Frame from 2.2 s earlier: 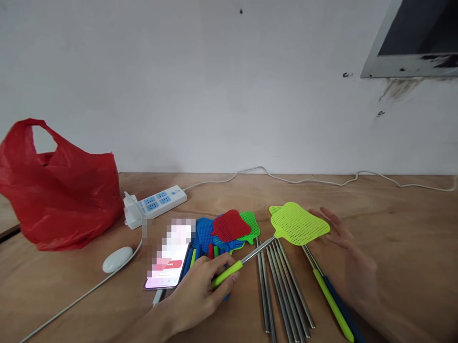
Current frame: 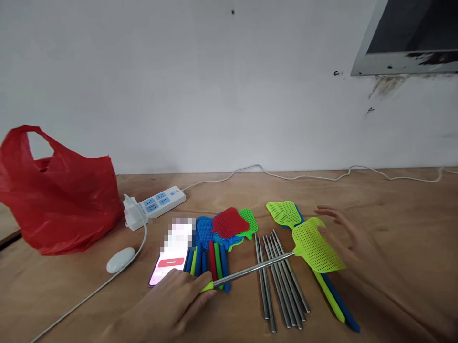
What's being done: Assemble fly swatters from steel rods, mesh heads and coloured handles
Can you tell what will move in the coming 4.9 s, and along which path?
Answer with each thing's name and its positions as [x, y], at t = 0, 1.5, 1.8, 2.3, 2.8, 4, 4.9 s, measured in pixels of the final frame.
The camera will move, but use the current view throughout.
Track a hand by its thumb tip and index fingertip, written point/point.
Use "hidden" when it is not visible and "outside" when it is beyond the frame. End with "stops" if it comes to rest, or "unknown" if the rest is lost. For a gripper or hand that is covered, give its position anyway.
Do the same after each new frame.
lime-green fly swatter: [276, 260] [258, 273] [268, 251] [268, 244] [296, 248] [291, 254] [291, 254]
left hand: [212, 293]/[205, 301] [228, 285]/[221, 292] [229, 270]/[222, 281] [248, 275]/[240, 303] [225, 245]/[224, 243] [219, 241]/[212, 249] [226, 260]/[230, 253]
right hand: [317, 227]/[313, 216] [282, 246]/[279, 247] [296, 225]/[289, 225] [273, 234]/[271, 245] [286, 224]/[293, 241] [277, 247]/[278, 251] [263, 285]/[261, 290]

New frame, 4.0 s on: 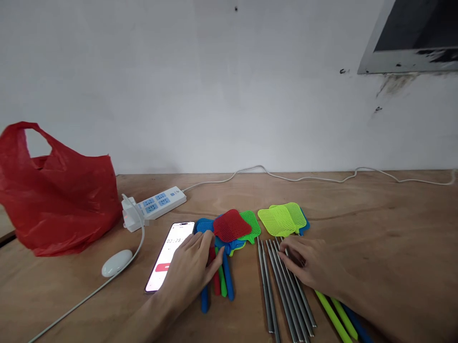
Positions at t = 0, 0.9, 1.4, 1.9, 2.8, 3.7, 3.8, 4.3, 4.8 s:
red handle: [215, 272] [218, 269] [222, 269] [221, 271] [229, 279] [232, 277] [232, 278] [230, 276] [234, 284]
steel rod: [264, 285] [264, 285] [265, 291] [266, 291] [292, 246] [282, 251] [282, 252] [276, 257] [274, 269]
left hand: [220, 245]/[213, 253] [227, 266]/[232, 259] [233, 264]/[236, 261] [230, 268]/[228, 272] [233, 281]/[237, 282] [239, 280]/[243, 279] [239, 281]/[243, 279] [239, 278]/[241, 278] [242, 287]/[244, 289]
right hand: [282, 253]/[283, 257] [267, 295]/[264, 299] [268, 295]/[274, 295] [266, 290]/[278, 297] [281, 250]/[277, 251] [283, 245]/[281, 247] [282, 247]/[281, 248] [282, 250]/[279, 252] [272, 271]/[267, 267]

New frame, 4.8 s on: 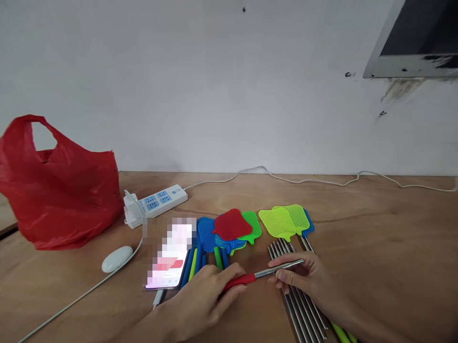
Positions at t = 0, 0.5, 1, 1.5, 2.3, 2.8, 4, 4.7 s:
red handle: [235, 283] [314, 311] [318, 316] [318, 318] [313, 318] [313, 318] [338, 332] [337, 333]
steel rod: [276, 270] [302, 254] [297, 258] [297, 260] [294, 261] [294, 261] [281, 287] [281, 289]
red mesh head: [233, 225] [233, 225] [230, 228] [228, 229] [227, 231] [223, 233] [232, 250] [224, 247]
left hand: [242, 287]/[244, 288] [229, 250]/[230, 237] [226, 247]/[225, 235] [210, 249]/[223, 233] [212, 250]/[224, 238] [208, 245]/[222, 244] [227, 268]/[252, 253] [229, 275]/[251, 260]
right hand: [274, 272]/[268, 267] [296, 238]/[293, 252] [290, 242]/[290, 259] [289, 243]/[290, 261] [286, 242]/[286, 261] [286, 242]/[287, 264] [270, 279]/[262, 283] [266, 279]/[264, 282]

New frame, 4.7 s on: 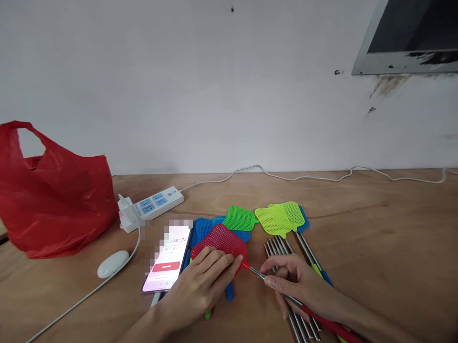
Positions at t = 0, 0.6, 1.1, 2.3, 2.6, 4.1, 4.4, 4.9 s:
red handle: [330, 325] [328, 327] [328, 325] [328, 321] [329, 314] [221, 281] [223, 288] hidden
steel rod: [276, 286] [279, 284] [280, 283] [288, 279] [299, 264] [253, 266] [255, 271] [261, 281]
red mesh head: [220, 248] [222, 241] [227, 240] [240, 231] [269, 209] [287, 244] [290, 245] [307, 263]
left hand: [225, 275]/[247, 259] [228, 269]/[244, 250] [218, 241]/[216, 219] [217, 238]/[211, 215] [223, 240]/[227, 249] [239, 269]/[240, 277] [243, 307]/[249, 301] [245, 290]/[244, 296]
right hand: [261, 276]/[260, 279] [263, 276]/[261, 274] [264, 273]/[263, 272] [269, 258]/[271, 266] [283, 237]/[282, 248] [273, 260]/[268, 256] [273, 264]/[273, 269] [270, 285]/[277, 284]

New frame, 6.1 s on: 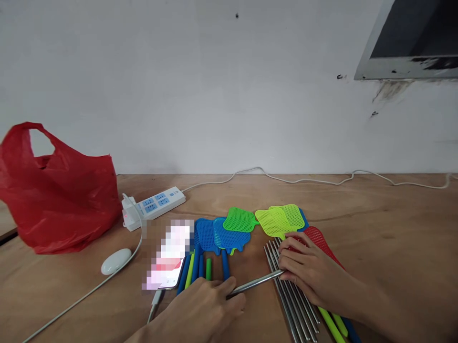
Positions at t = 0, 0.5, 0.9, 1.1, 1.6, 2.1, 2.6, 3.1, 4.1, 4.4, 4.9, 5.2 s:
red handle: hidden [204, 283] [197, 285] [196, 278] [213, 281] [239, 307] [333, 306] [328, 315] stops
steel rod: [256, 282] [253, 267] [249, 271] [247, 263] [249, 265] [266, 261] [306, 252] [299, 259] hidden hidden hidden hidden
red mesh head: [315, 252] [310, 251] [312, 256] [307, 252] [301, 250] [294, 223] [285, 203] [285, 224] stops
green handle: [209, 275] [209, 275] [209, 275] [209, 275] [209, 275] [209, 275] [209, 275] [209, 275] [210, 293] [211, 296] [219, 301] [226, 289]
left hand: [232, 312]/[233, 318] [216, 285]/[220, 287] [214, 286]/[211, 297] [219, 278]/[212, 289] [233, 277]/[222, 295] [250, 286]/[252, 301] [232, 267]/[233, 278] [213, 244]/[206, 254] [223, 259]/[212, 265] [228, 268]/[211, 277] [226, 289]/[224, 283] [237, 274]/[235, 262]
right hand: [281, 271]/[284, 279] [304, 233]/[297, 225] [302, 232]/[298, 234] [292, 231]/[291, 235] [294, 220]/[293, 231] [276, 244]/[273, 249] [290, 222]/[296, 239] [290, 236]/[298, 247] [272, 274]/[281, 277] [270, 285]/[280, 287] [275, 283]/[282, 289] [277, 281]/[284, 288]

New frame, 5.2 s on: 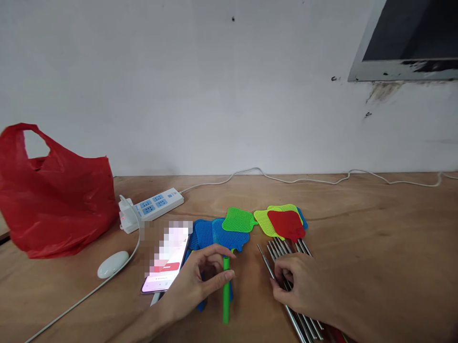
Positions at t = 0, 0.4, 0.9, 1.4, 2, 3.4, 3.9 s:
green handle: [226, 290] [226, 267] [223, 276] [222, 278] [223, 278] [315, 319] [342, 314]
steel rod: [278, 291] [289, 253] [273, 253] [271, 260] [266, 262] [297, 263] [308, 261]
green mesh head: [238, 220] [238, 220] [238, 220] [238, 220] [238, 220] [233, 236] [232, 247]
left hand: [236, 274]/[234, 262] [233, 264]/[240, 271] [239, 272]/[236, 289] [239, 276]/[237, 286] [240, 278]/[241, 282] [238, 256]/[238, 238] [239, 266]/[235, 234]
right hand: [277, 281]/[284, 287] [286, 240]/[285, 246] [284, 243]/[275, 250] [274, 264]/[272, 257] [277, 258]/[275, 257] [288, 231]/[288, 250] [288, 228]/[292, 252]

